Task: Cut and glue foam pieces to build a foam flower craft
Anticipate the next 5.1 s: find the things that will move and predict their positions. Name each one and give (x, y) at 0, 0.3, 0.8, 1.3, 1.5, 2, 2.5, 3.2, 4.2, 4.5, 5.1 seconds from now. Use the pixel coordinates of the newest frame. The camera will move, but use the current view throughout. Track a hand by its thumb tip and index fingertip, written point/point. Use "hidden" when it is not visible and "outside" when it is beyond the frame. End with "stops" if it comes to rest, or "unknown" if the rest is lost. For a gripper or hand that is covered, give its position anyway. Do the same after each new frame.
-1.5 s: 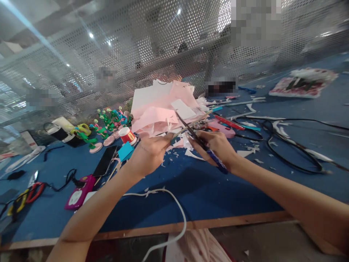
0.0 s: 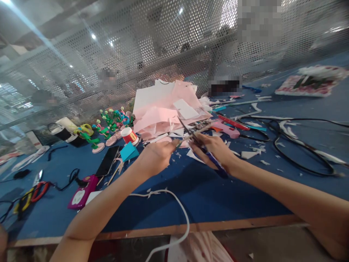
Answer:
large blue-handled scissors: (202, 146) (202, 144) (206, 146) (205, 143) (204, 141) (206, 145) (205, 142) (201, 143) (207, 148) (209, 153) (208, 151)
thin foam craft piece: (191, 135) (195, 133) (201, 137) (197, 128) (197, 127) (196, 133) (190, 128) (189, 133) (198, 134) stops
right hand: (190, 143)/(196, 147) (192, 141)/(199, 144) (197, 141)/(197, 139) (194, 140)/(200, 144) (195, 139)/(200, 142) (201, 137)/(199, 139) (193, 139)/(198, 142) (190, 140)/(196, 140) (193, 141)/(199, 138) (193, 143)/(195, 139) (202, 143)/(200, 144)

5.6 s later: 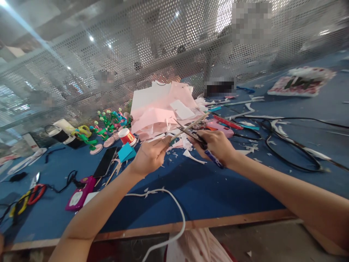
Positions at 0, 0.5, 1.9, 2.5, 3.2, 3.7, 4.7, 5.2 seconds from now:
thin foam craft piece: (188, 128) (187, 129) (191, 131) (197, 138) (194, 133) (199, 140) (183, 125) (187, 125)
left hand: (167, 144)/(174, 136) (168, 145)/(174, 138) (169, 148)/(178, 139) (172, 153)/(182, 142) (169, 151)/(180, 138) (172, 155)/(182, 143) (165, 141)/(171, 134) (166, 144)/(173, 133)

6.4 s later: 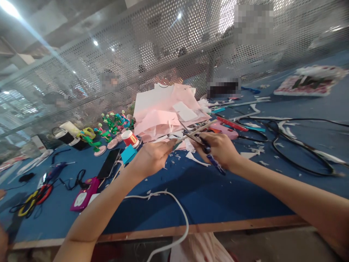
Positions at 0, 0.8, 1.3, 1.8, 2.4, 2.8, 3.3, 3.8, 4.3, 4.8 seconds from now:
thin foam craft piece: (193, 132) (195, 133) (190, 131) (195, 133) (195, 134) (191, 137) (188, 131) (190, 128) (187, 128) (184, 128)
left hand: (171, 149)/(179, 140) (171, 151)/(180, 141) (167, 147)/(174, 137) (171, 150)/(178, 139) (170, 150)/(178, 139) (168, 151)/(178, 144) (166, 147)/(175, 137) (165, 146)/(175, 136) (165, 145)/(175, 132) (164, 144)/(173, 133)
right hand: (194, 143)/(202, 148) (195, 143)/(203, 146) (192, 142)/(204, 148) (195, 143)/(204, 147) (196, 144)/(200, 146) (198, 145)/(197, 144) (193, 142)/(203, 147) (197, 142)/(207, 145) (192, 142)/(205, 147) (194, 142)/(203, 147)

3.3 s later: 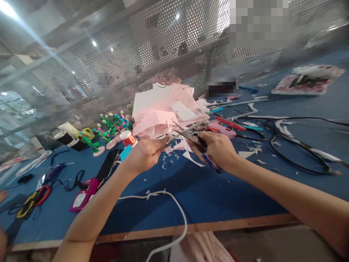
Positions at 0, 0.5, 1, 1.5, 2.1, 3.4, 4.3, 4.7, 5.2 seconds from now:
large blue-handled scissors: (199, 144) (201, 142) (200, 143) (199, 143) (192, 139) (189, 139) stops
thin foam craft piece: (185, 131) (188, 128) (185, 128) (182, 128) (180, 127) (179, 126) (177, 125) (178, 128) (177, 124)
left hand: (165, 147)/(174, 137) (163, 147)/(173, 136) (163, 145)/(172, 132) (162, 144)/(171, 133) (167, 145)/(173, 137) (167, 142)/(176, 143) (160, 141)/(166, 131) stops
right hand: (191, 142)/(201, 146) (195, 142)/(205, 145) (190, 141)/(203, 147) (192, 142)/(201, 147) (187, 137)/(190, 138) (180, 144)/(183, 145) (175, 141)/(189, 147) (174, 143)/(184, 145) (176, 142)/(188, 147)

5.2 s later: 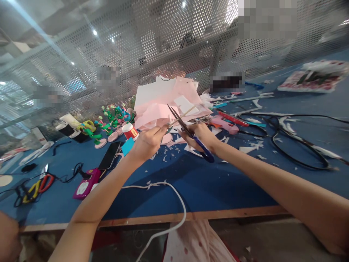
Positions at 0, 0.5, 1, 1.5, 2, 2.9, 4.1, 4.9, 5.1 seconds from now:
left hand: (163, 133)/(169, 126) (164, 132)/(169, 131) (166, 133)/(172, 131) (166, 133)/(170, 136) (165, 131)/(167, 137) (166, 133)/(170, 130) (166, 132)/(173, 131) (168, 131)/(170, 135) (167, 132)/(170, 137)

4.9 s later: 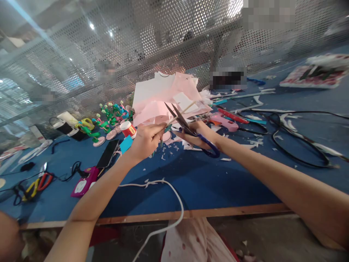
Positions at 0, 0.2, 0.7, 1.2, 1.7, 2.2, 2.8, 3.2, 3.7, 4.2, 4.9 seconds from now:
thin foam craft piece: (178, 116) (178, 117) (178, 120) (179, 118) (179, 119) (177, 119) (179, 119) (178, 119) (176, 118) (172, 122) (172, 115)
left hand: (165, 129)/(168, 133) (164, 130)/(168, 135) (164, 131)/(168, 134) (165, 130)/(169, 132) (161, 132)/(167, 125) (165, 132)/(169, 129) (166, 131)/(171, 129) (165, 133)/(169, 131) (163, 132)/(167, 128) (163, 128)/(168, 125) (169, 123)/(171, 129)
right hand: (176, 136)/(188, 141) (174, 137)/(187, 141) (175, 136)/(187, 138) (182, 132)/(188, 138) (183, 133)/(187, 138) (193, 129)/(190, 126) (181, 133)/(189, 138) (177, 135)/(189, 141) (176, 135)/(189, 143) (178, 133)/(187, 148) (180, 126)/(184, 134)

